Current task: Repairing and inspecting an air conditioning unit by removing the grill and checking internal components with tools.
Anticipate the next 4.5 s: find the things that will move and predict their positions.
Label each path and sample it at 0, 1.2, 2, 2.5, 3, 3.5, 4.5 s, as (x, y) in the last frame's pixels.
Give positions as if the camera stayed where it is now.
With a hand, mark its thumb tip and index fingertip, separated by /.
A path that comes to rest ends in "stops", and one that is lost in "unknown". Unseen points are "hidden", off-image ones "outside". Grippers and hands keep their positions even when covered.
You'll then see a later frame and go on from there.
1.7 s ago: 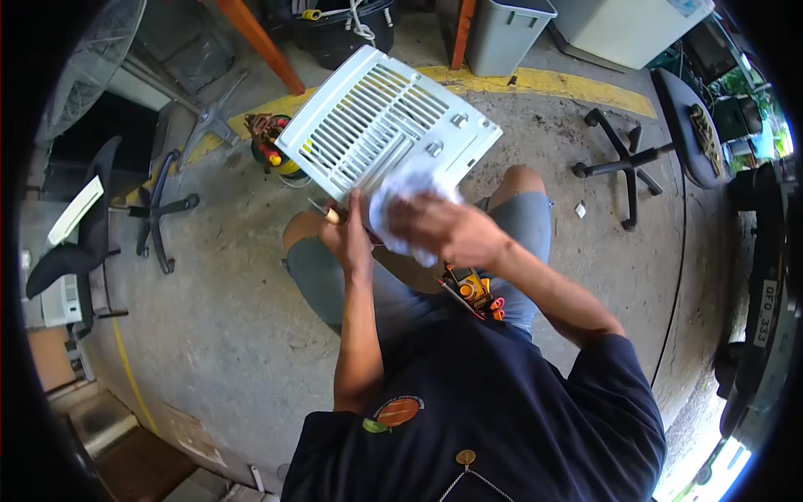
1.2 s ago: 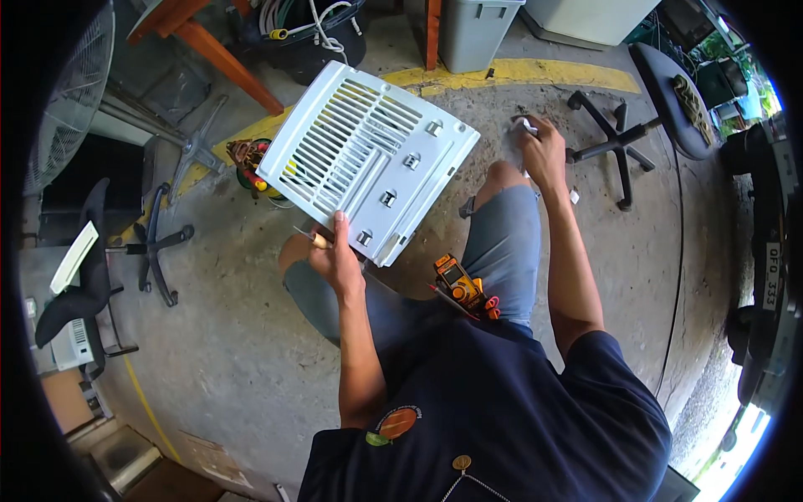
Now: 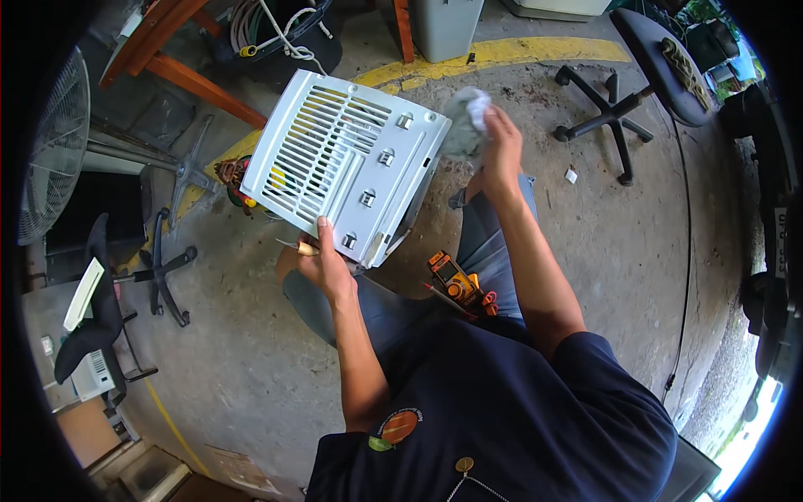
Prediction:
white cleaning cloth: (467, 119) (489, 145) (425, 229) (389, 304) (420, 193) (460, 237) (368, 249)
wooden-handled knife: (305, 248) (307, 249) (308, 253) (309, 250) (310, 243) (312, 239) (321, 295)
left hand: (320, 221)/(322, 223) (323, 223)/(322, 224) (321, 225)/(324, 228) (325, 222)/(326, 222) (326, 220)/(326, 219) (329, 216)/(331, 214) (337, 296)/(358, 281)
right hand: (482, 121)/(477, 113) (460, 151)/(444, 133) (419, 228)/(400, 218) (404, 312)/(378, 310) (411, 239)/(380, 229) (460, 223)/(445, 204) (369, 259)/(352, 223)

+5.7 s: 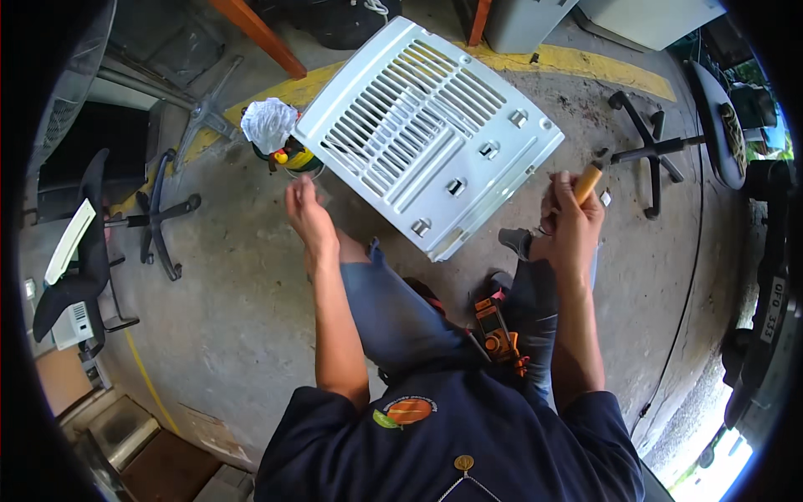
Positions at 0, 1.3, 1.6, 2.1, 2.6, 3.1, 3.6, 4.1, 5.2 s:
wooden-handled knife: (587, 182) (472, 253) (488, 227) (466, 256) (465, 251) (469, 246) (469, 244) (471, 238) (477, 239)
left hand: (305, 181)/(311, 179) (446, 245)/(416, 244) (429, 258)/(441, 251) (428, 253)/(434, 236) (453, 253)/(436, 223) (460, 245)/(438, 222) (462, 238)/(442, 217) (465, 235)/(446, 219) (461, 229)/(450, 220)
right hand: (563, 174)/(557, 180) (486, 272)/(478, 252) (495, 250)/(490, 234) (473, 269)/(465, 253) (471, 263)/(459, 249) (475, 258)/(462, 243) (474, 257)/(461, 241) (478, 253)/(467, 238) (482, 253)/(471, 237)

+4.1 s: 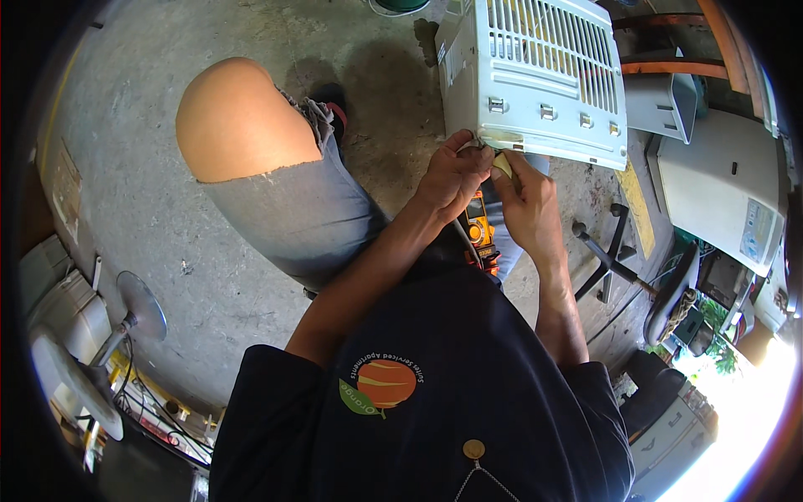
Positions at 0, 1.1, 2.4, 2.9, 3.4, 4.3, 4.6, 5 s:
left hand: (483, 159)/(483, 135) (485, 152)/(481, 138) (509, 155)/(475, 141) (486, 160)/(476, 142) (482, 156)/(482, 138) (479, 154)/(476, 138) (483, 157)/(470, 141) (487, 151)/(481, 139)

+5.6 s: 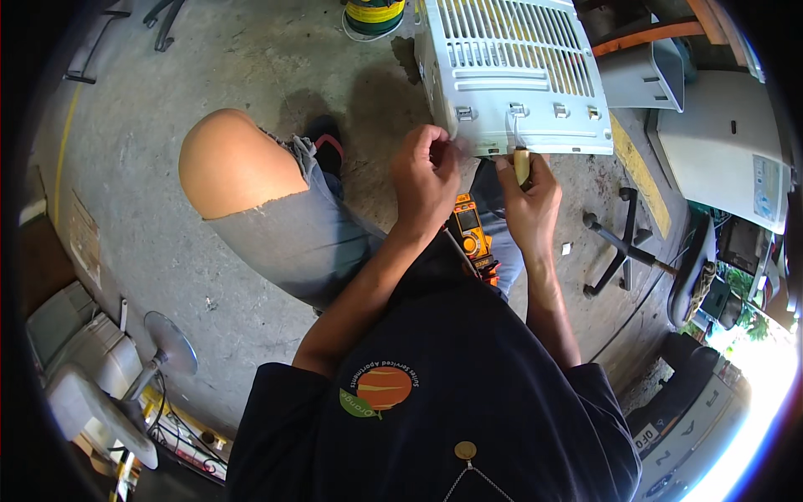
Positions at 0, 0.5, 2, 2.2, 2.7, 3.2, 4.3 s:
wooden-handled knife: (521, 162) (560, 174) (472, 173) (468, 173) (471, 174) stops
left hand: (458, 144)/(444, 140) (507, 147)/(507, 142) (439, 141)/(454, 142) (439, 148)/(449, 142) (455, 164)/(451, 133) (459, 166)/(449, 128) (460, 172)/(448, 133)
right hand: (502, 163)/(508, 163) (541, 163)/(535, 171) (471, 185)/(467, 184) (468, 184)/(463, 181) (473, 187)/(469, 182) stops

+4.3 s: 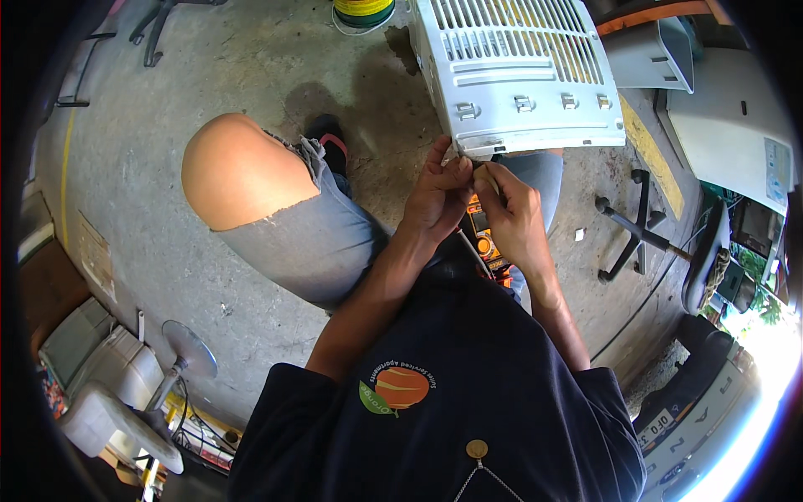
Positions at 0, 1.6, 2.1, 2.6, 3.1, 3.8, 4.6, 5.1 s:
left hand: (464, 171)/(449, 130) (465, 170)/(450, 135) (467, 168)/(449, 136) (466, 168)/(450, 135) (470, 164)/(454, 136) (477, 164)/(461, 145) (466, 164)/(453, 141) (469, 161)/(455, 141)

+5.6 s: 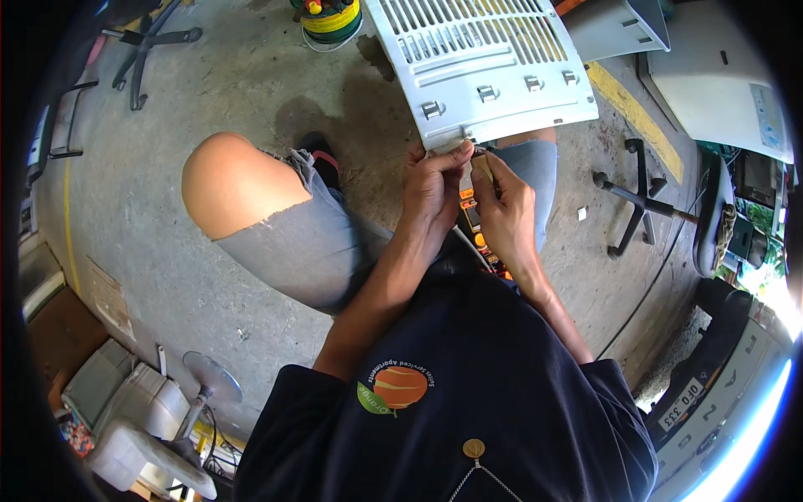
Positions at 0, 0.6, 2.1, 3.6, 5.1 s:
wooden-handled knife: (481, 164) (469, 168) (485, 162) (464, 169) (465, 168)
left hand: (464, 151)/(445, 138) (452, 162)/(433, 145) (459, 161)/(444, 143) (440, 158)/(430, 143) (446, 159)/(437, 147)

